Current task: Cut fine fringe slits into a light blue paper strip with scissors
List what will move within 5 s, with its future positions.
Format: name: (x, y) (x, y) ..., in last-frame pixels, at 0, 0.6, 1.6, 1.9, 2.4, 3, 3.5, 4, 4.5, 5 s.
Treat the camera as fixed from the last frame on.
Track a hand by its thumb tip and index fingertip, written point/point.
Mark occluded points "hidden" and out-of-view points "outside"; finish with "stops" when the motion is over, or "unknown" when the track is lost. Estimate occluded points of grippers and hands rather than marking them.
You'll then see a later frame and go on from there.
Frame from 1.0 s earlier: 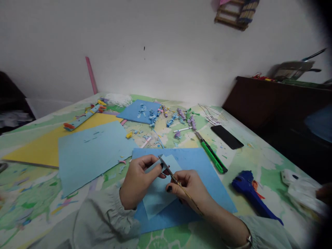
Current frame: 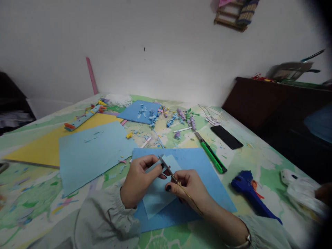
right hand: (163, 189)/(177, 191) (163, 188)/(178, 191) (168, 184)/(176, 192) (168, 184)/(177, 192) (165, 187)/(177, 192) (165, 186)/(178, 192) (164, 187)/(177, 191) (163, 187)/(177, 191) (164, 187)/(178, 191) (167, 185)/(177, 193)

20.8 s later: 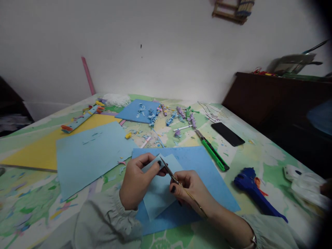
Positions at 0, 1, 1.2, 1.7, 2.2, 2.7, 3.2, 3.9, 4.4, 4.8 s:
left hand: (162, 162)/(163, 168) (164, 162)/(165, 168) (164, 163)/(165, 170) (165, 163)/(166, 169) (166, 165)/(167, 173) (166, 166)/(167, 173) (166, 164)/(167, 173) (163, 162)/(164, 168) (164, 162)/(167, 167) (165, 163)/(167, 170)

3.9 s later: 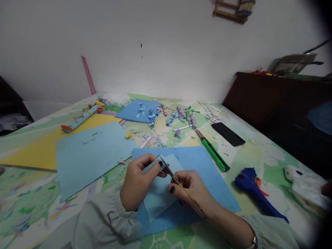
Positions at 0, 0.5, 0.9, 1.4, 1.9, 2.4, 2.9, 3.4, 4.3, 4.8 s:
left hand: (164, 162)/(165, 168) (164, 162)/(167, 167) (166, 163)/(167, 170) (166, 164)/(168, 171) (167, 165)/(168, 173) (165, 165)/(167, 174) (167, 165)/(169, 174) (167, 165)/(169, 175) (164, 163)/(165, 169) (162, 163)/(164, 169)

